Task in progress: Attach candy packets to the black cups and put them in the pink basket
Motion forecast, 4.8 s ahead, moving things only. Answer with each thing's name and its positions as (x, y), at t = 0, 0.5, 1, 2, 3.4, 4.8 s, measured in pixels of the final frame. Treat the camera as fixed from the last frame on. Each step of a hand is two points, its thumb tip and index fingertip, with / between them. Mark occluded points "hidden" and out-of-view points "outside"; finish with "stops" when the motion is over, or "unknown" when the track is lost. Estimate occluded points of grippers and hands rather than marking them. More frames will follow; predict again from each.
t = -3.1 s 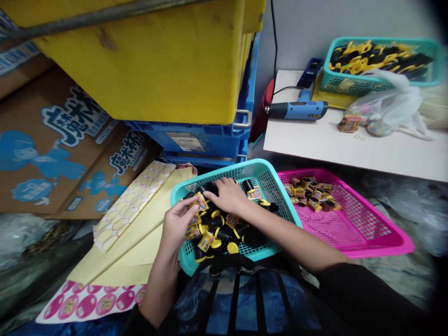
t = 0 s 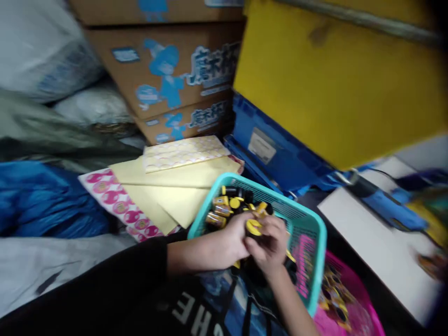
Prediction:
colorful candy packet: hidden hidden hidden (281, 228) (265, 234) hidden
black cup with yellow lid: (255, 231) (249, 226) (243, 221) (296, 236) (272, 236) hidden

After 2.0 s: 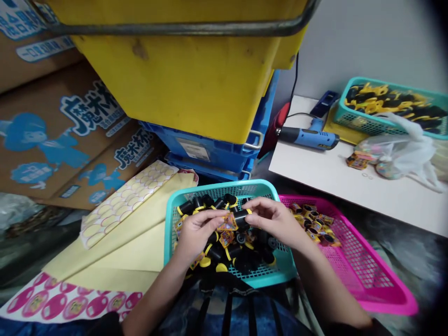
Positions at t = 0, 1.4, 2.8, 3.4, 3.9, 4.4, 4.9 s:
black cup with yellow lid and printed wrapper: (184, 247) (184, 247) hidden (321, 216) hidden hidden hidden
colorful candy packet: (227, 222) (222, 233) hidden (245, 237) hidden hidden hidden
black cup with yellow lid: (242, 219) (229, 231) hidden (249, 237) hidden hidden hidden
left hand: (226, 218)/(227, 214) (236, 238)/(233, 222) (192, 248)/(188, 242) (237, 240)/(240, 227) (272, 304)/(278, 296) (185, 241)/(186, 237) (196, 223)/(198, 213)
right hand: (244, 219)/(242, 211) (236, 227)/(231, 223) (180, 222)/(181, 221) (301, 215)/(303, 202) (268, 211)/(263, 201) (204, 224)/(210, 213) (261, 221)/(260, 216)

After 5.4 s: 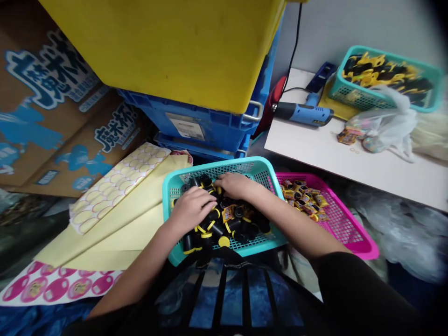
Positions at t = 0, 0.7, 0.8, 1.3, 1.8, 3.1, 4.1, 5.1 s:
colorful candy packet: (229, 213) (214, 203) (213, 200) (212, 197) (211, 193) (213, 202) hidden hidden
black cup with yellow lid: hidden hidden hidden hidden (234, 182) (219, 201) hidden hidden
colorful candy packet: hidden hidden hidden hidden hidden hidden (206, 198) (222, 179)
left hand: (217, 203)/(217, 201) (209, 200)/(210, 190) (207, 198)/(202, 188) (212, 196)/(201, 183) (204, 194)/(205, 189) (224, 205)/(222, 195) (206, 207)/(207, 199) (216, 188)/(212, 190)
right hand: (224, 189)/(216, 187) (242, 193)/(238, 192) (231, 193)/(228, 186) (215, 192)/(218, 200) (240, 186)/(235, 173) (232, 199)/(219, 186) (212, 206)/(209, 207) (222, 180)/(225, 183)

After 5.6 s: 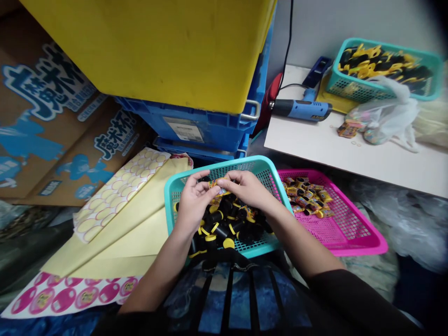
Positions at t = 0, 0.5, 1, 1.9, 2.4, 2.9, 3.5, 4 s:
colorful candy packet: (216, 187) (207, 194) (209, 196) (209, 205) (216, 206) (295, 184) hidden hidden
black cup with yellow lid: hidden (223, 199) (228, 192) (218, 203) (220, 205) (301, 186) hidden hidden
left hand: (221, 187)/(210, 173) (204, 188)/(202, 186) (206, 192)/(207, 188) (220, 210)/(215, 197) (227, 212)/(223, 198) (217, 196)/(216, 188) (216, 199)/(218, 203) (209, 193)/(200, 195)
right hand: (216, 182)/(226, 191) (221, 225)/(217, 215) (232, 202)/(230, 186) (226, 203)/(216, 190) (227, 197)/(216, 194) (293, 193)/(298, 180) (246, 184)/(245, 180) (215, 189)/(213, 191)

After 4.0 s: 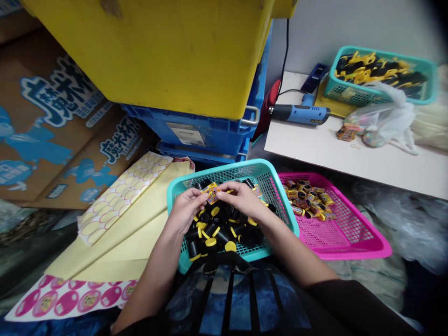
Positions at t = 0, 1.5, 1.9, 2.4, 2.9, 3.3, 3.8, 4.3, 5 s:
colorful candy packet: (212, 192) (210, 205) (212, 199) (215, 199) (212, 204) (227, 208) hidden hidden hidden
colorful candy packet: hidden hidden hidden hidden hidden hidden (234, 194) (230, 194) (223, 194)
left hand: (211, 195)/(202, 197) (207, 202)/(211, 195) (207, 198)/(213, 192) (213, 199)/(215, 191) (226, 211)/(222, 198) (238, 214)/(237, 198) (222, 199)/(225, 195) (221, 197)/(220, 189) (222, 190)/(217, 178)
right hand: (216, 192)/(215, 193) (231, 205)/(227, 196) (230, 197)/(227, 191) (226, 204)/(223, 193) (226, 202)/(213, 197) (237, 210)/(229, 194) (263, 193)/(261, 188) (230, 192)/(232, 198) (222, 197)/(223, 201)

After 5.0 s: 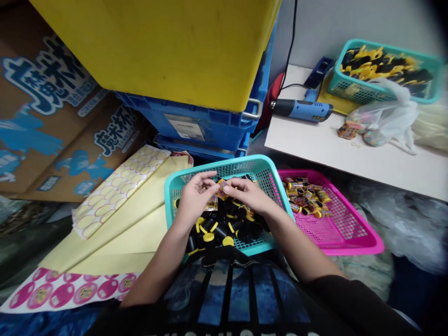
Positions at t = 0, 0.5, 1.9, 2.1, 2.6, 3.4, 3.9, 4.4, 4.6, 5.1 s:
colorful candy packet: (221, 189) (221, 194) (216, 198) (215, 199) (214, 200) (301, 181) hidden hidden hidden hidden
black cup with yellow lid: hidden hidden (237, 188) (233, 193) (223, 199) (306, 184) hidden hidden hidden hidden
colorful candy packet: hidden hidden hidden hidden hidden (211, 201) (216, 204) (206, 187) (202, 183) (205, 192)
left hand: (221, 185)/(216, 173) (220, 188)/(211, 172) (212, 196)/(215, 192) (212, 194)/(216, 191) (227, 207)/(223, 193) (212, 198)/(211, 190) (207, 192)/(212, 187) (201, 188)/(205, 189) (196, 187)/(203, 191) (199, 191)/(199, 177)
right hand: (221, 193)/(221, 197) (224, 192)/(228, 194) (246, 191)/(242, 180) (237, 196)/(235, 188) (230, 200)/(224, 191) (299, 189)/(302, 179) (239, 188)/(238, 186) (228, 189)/(226, 188) (212, 186)/(213, 173) (208, 191)/(212, 194)

